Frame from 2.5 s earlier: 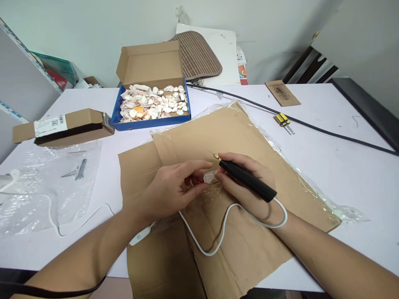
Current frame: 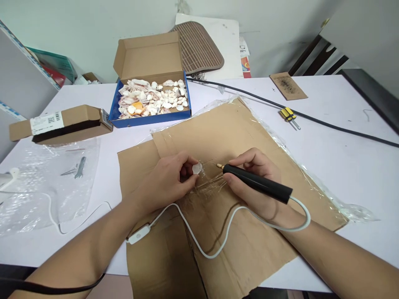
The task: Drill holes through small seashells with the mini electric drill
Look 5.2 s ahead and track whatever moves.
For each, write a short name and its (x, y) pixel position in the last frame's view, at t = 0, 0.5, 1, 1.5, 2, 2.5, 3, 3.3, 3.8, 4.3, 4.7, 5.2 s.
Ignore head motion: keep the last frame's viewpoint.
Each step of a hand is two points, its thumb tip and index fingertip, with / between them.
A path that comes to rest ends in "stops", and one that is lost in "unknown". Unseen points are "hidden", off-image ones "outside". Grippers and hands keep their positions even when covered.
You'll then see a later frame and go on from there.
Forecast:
black mini electric drill with white cord: (256, 182) (257, 174) (253, 171) (252, 169) (251, 169) (251, 170) (251, 170) (251, 170) (251, 170) (251, 170) (249, 170) (248, 168)
right hand: (221, 174)/(233, 168) (224, 167)/(234, 170) (224, 165)/(232, 168) (223, 163)/(230, 167) (222, 164)/(230, 167) (222, 164)/(230, 167) (222, 164)/(230, 167) (223, 164)/(231, 168) (222, 164)/(230, 168) stops

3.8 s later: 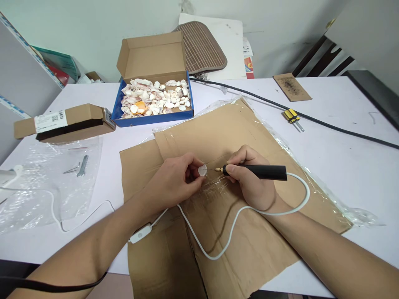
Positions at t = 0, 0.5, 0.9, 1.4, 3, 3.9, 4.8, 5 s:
small white seashell: (203, 170) (202, 170) (202, 171) (202, 170) (205, 154) stops
black mini electric drill with white cord: (254, 172) (254, 172) (252, 171) (251, 169) (248, 145) (252, 150) stops
left hand: (202, 177)/(201, 171) (203, 177)/(201, 172) (202, 177)/(201, 172) (203, 178)/(202, 170) (206, 162)/(204, 155) stops
right hand: (224, 165)/(233, 169) (224, 165)/(233, 168) (225, 165)/(232, 169) (222, 164)/(231, 168) (223, 144)/(232, 148) (226, 147)/(233, 149) stops

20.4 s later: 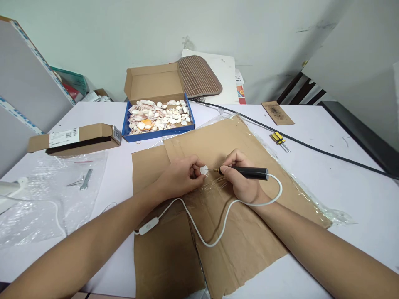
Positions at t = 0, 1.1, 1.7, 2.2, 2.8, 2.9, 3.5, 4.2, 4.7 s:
small white seashell: (204, 170) (204, 170) (204, 170) (204, 170) (204, 170) (204, 170) (202, 168) (207, 165) (214, 163)
black mini electric drill with white cord: (243, 172) (243, 172) (243, 172) (242, 172) (242, 172) (242, 172) (255, 170) (255, 167) (253, 166)
left hand: (204, 178)/(203, 170) (203, 177)/(203, 170) (203, 177)/(203, 171) (203, 177)/(203, 170) (204, 177)/(203, 172) (204, 177)/(203, 172) (202, 175)/(201, 169) (206, 170)/(203, 162) (212, 174)/(215, 159)
right hand: (219, 166)/(227, 169) (220, 166)/(227, 170) (219, 166)/(227, 170) (219, 167)/(228, 170) (220, 166)/(227, 170) (219, 166)/(228, 170) (231, 161)/(240, 165) (233, 153)/(242, 158) (232, 154)/(239, 159)

